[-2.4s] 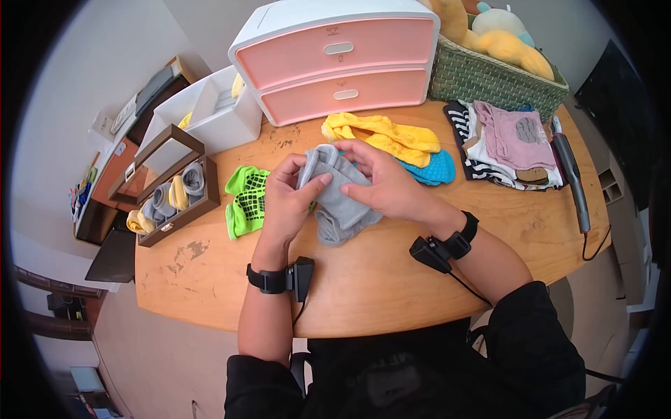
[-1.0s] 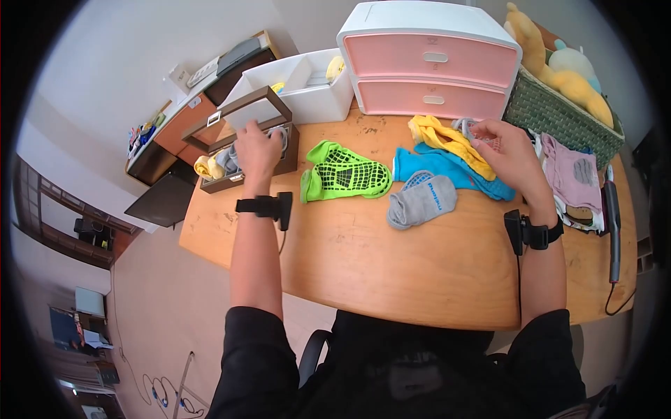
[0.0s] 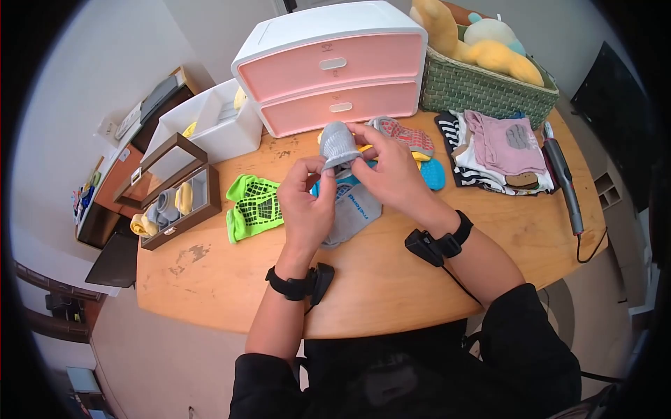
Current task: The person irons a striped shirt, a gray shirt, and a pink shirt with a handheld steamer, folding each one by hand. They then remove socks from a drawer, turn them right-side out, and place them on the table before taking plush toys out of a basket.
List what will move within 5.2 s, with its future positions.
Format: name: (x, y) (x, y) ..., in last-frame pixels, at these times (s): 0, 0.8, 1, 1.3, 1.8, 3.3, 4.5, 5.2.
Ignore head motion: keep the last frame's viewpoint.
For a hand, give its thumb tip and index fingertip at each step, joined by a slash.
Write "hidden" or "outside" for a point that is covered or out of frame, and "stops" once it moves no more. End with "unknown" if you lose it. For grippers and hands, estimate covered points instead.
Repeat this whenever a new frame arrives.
gray socks with blue grips: (339, 147) (340, 179) (342, 187) (359, 191) (327, 187) (330, 158) (313, 169) (311, 173)
left hand: (329, 167)/(328, 169) (318, 166)/(323, 172) (315, 166)/(321, 172) (335, 172)/(340, 179) (307, 164)/(298, 185) (270, 159)/(276, 171) (291, 169)/(289, 145) unknown
right hand: (350, 160)/(350, 125) (358, 156)/(343, 161) (352, 157)/(335, 164) (362, 152)/(347, 162) (334, 167)/(339, 161) (369, 139)/(370, 121) (339, 187)/(334, 130) (343, 171)/(332, 174)

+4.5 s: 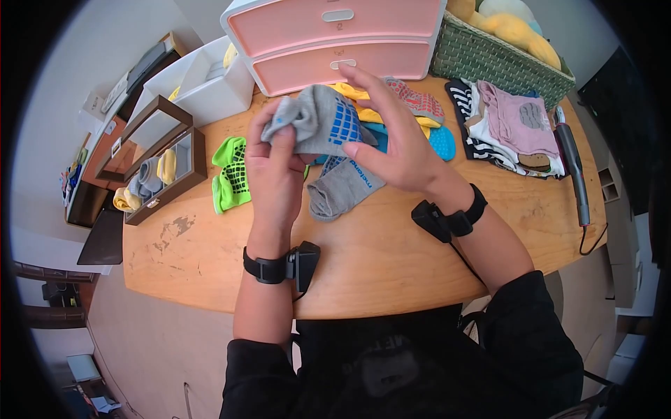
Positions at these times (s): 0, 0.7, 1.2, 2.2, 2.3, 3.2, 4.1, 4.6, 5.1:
gray socks with blue grips: (318, 120) (312, 128) (345, 111) (309, 241) (308, 223) (315, 201) stops
yellow socks with lettering: (166, 167) (166, 167) (166, 167) (166, 167) (166, 167) (167, 162) (368, 90) (368, 102) (380, 84)
right hand: (343, 149)/(341, 82) (350, 130)/(334, 134) (384, 90)/(368, 87) (328, 233)/(307, 209) (329, 215)/(308, 189) (322, 185)/(321, 181) (388, 99)/(356, 79) (363, 114)/(359, 96) (381, 98)/(405, 93)

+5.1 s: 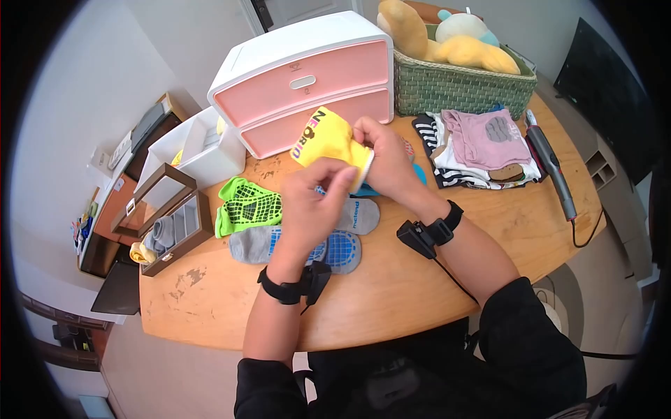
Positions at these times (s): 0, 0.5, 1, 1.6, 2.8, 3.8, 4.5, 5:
yellow socks with lettering: (332, 147) (312, 192) (303, 192) (302, 190) (322, 177) (388, 233) stops
gray socks with blue grips: (164, 231) (164, 231) (164, 231) (164, 231) (164, 231) (164, 231) (153, 197) (319, 180)
left hand: (352, 171)/(346, 172) (295, 185)/(305, 171) (290, 186)/(283, 174) (280, 180)/(273, 172) (280, 179)/(271, 184) (189, 189)/(176, 190) (151, 197)/(148, 202) (296, 172)/(300, 172)
right hand: (343, 153)/(362, 145) (323, 188)/(330, 174) (330, 170)/(322, 174) (332, 170)/(331, 169) (372, 136)/(357, 128) (353, 206)/(359, 186) (353, 196)/(355, 175) (327, 185)/(313, 168)

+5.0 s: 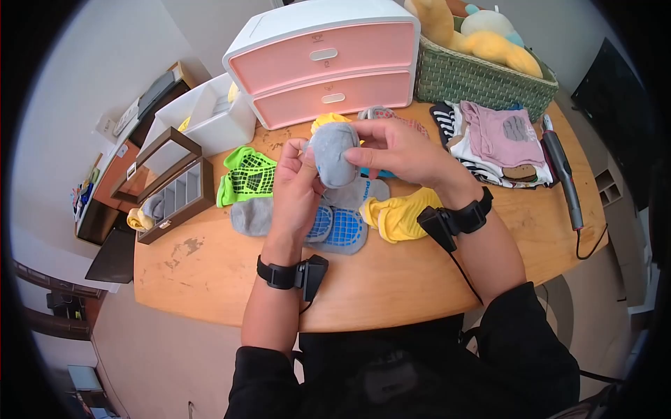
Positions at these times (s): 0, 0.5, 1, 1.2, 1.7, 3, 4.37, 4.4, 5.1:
gray socks with blue grips: (334, 153) (335, 161) (327, 169) (324, 172) (293, 162) (309, 165) (320, 147) (323, 146) (290, 166)
left hand: (310, 142)/(314, 144) (310, 152)/(310, 153) (325, 172)/(305, 175) (317, 171)/(301, 178) (288, 158)/(277, 140) (298, 152)/(291, 141) (277, 155)/(262, 144) (276, 155)/(262, 144) (223, 172)/(227, 156)
right hand: (344, 158)/(329, 140) (340, 164)/(330, 150) (341, 168)/(342, 160) (334, 175)/(338, 168) (307, 211)/(308, 200) (333, 166)/(330, 135) (354, 126)/(356, 108) (357, 123)/(360, 106) (345, 149)/(340, 136)

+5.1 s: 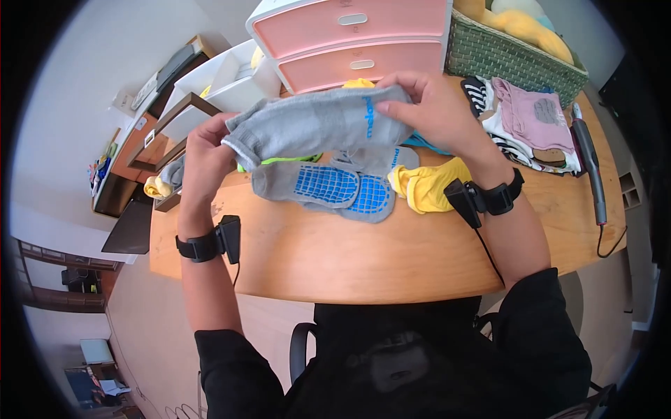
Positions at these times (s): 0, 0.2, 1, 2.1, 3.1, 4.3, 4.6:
gray socks with blue grips: (318, 124) (292, 163) (268, 243) (262, 229) stops
gray socks with blue lettering: (172, 174) (172, 174) (169, 177) (315, 121) (337, 118) (356, 115) (360, 103)
left hand: (245, 132)/(250, 116) (225, 172)/(229, 159) (163, 182)/(155, 173) (311, 121)/(304, 105) (326, 131)/(319, 93) (321, 118)/(319, 102) (316, 115)/(339, 107)
right hand: (377, 110)/(372, 97) (349, 151)/(342, 137) (334, 277)/(320, 260) (352, 120)/(342, 94) (361, 107)/(357, 99) (380, 89)/(379, 81) (390, 77)/(385, 72)

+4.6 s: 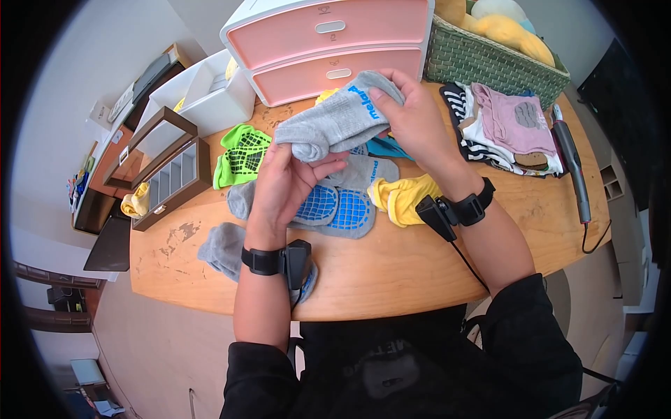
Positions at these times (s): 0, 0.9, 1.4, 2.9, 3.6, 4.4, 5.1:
gray socks with blue lettering: (338, 118) (343, 117) (338, 122) (341, 136) (357, 258) stops
rolled yellow socks with white band: (141, 198) (141, 198) (141, 198) (141, 198) (141, 198) (141, 192) (168, 138)
left hand: (291, 130)/(316, 121) (309, 151)/(301, 146) (274, 133)/(326, 120) (290, 122)/(313, 123) (277, 275)/(265, 238) (143, 198)/(130, 190) (167, 164)/(161, 161)
right hand: (369, 89)/(364, 83) (370, 80)/(362, 72) (374, 82)/(361, 75) (370, 96)/(372, 100) (377, 184)/(376, 156) (376, 190)/(369, 159) (349, 161)/(343, 125)

